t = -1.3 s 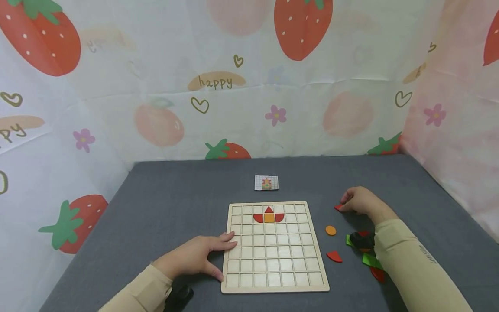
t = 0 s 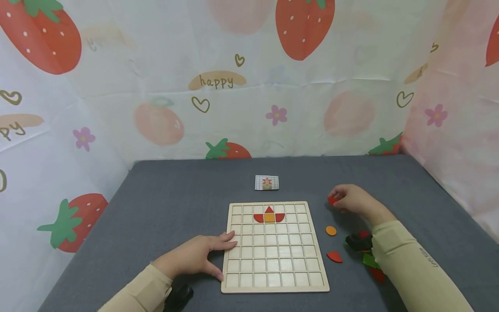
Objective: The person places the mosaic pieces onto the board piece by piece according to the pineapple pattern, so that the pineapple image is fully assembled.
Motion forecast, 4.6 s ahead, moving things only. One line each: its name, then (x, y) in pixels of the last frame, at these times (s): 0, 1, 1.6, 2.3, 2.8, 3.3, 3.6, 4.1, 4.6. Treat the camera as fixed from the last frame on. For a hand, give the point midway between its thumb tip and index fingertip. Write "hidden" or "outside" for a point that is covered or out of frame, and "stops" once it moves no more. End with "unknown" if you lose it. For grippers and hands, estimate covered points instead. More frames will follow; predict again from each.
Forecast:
red quarter-circle piece: (332, 201) (309, 211) (286, 220) (263, 227) stops
right hand: (323, 199) (299, 204) (280, 212) (262, 219) stops

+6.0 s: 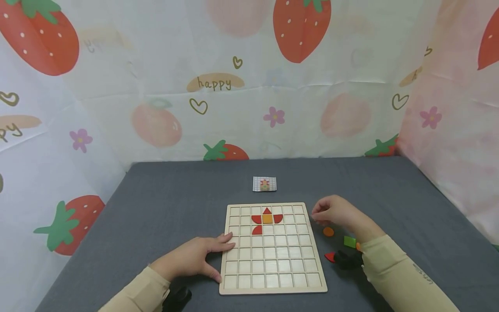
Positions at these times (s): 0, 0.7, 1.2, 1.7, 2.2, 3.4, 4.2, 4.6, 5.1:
orange round piece: (328, 231) (328, 231) (328, 231) (328, 232) (317, 222) (271, 228) stops
right hand: (305, 213) (315, 220) (319, 225) (320, 226) (308, 215) (267, 221) (267, 221) (268, 222) (277, 217)

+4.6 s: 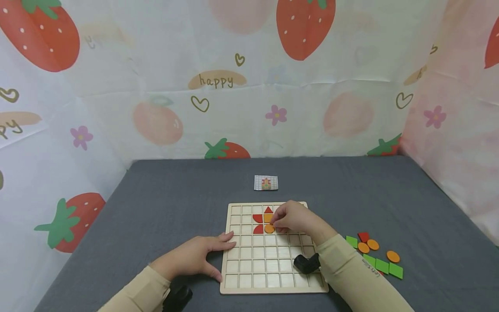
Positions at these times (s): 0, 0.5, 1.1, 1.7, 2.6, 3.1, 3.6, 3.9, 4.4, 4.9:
red quarter-circle piece: (334, 258) (334, 258) (334, 258) (334, 258) (335, 257) (337, 262) (333, 250) (326, 244) (312, 236) (302, 226)
right hand: (269, 221) (278, 216) (305, 220) (322, 237) (330, 251) (331, 252) (325, 241) (318, 234) (302, 229) (292, 218)

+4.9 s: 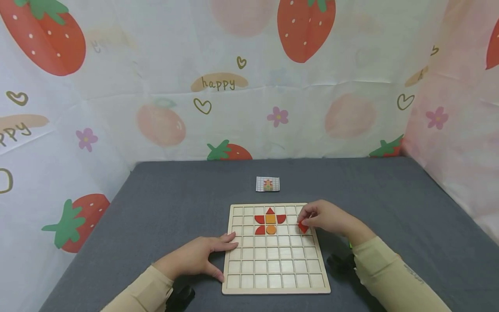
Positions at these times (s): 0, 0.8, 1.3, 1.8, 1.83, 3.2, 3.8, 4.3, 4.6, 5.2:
red quarter-circle piece: (303, 227) (289, 228) (284, 230) stops
right hand: (294, 219) (282, 218) (277, 221) stops

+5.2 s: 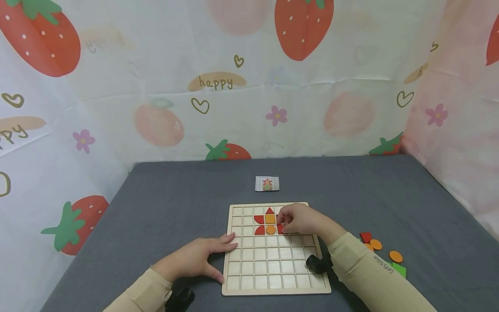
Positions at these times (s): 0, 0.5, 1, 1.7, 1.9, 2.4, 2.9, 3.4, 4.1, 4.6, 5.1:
orange round piece: hidden hidden hidden hidden (368, 249) (368, 249) (368, 249) (368, 249) (368, 249) (349, 233) (318, 229)
right hand: (275, 223) (278, 223) (279, 222) (302, 216) (315, 217) (336, 226) (348, 236) (356, 243) (356, 239) (338, 226) (308, 222)

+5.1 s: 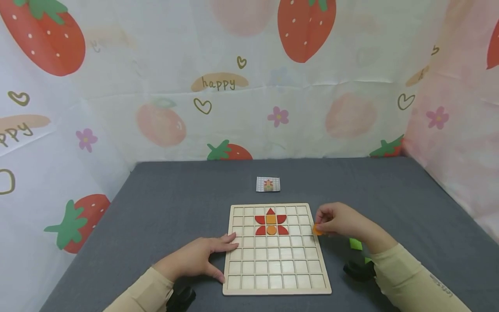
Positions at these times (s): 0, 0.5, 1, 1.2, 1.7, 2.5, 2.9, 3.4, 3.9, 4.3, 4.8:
orange round piece: (318, 230) (287, 230) (267, 234) (265, 236) (262, 241) stops
right hand: (308, 223) (280, 222) (263, 225) (261, 227) (259, 231) (262, 231) (259, 230) (266, 226) (291, 216) (316, 214) (338, 224)

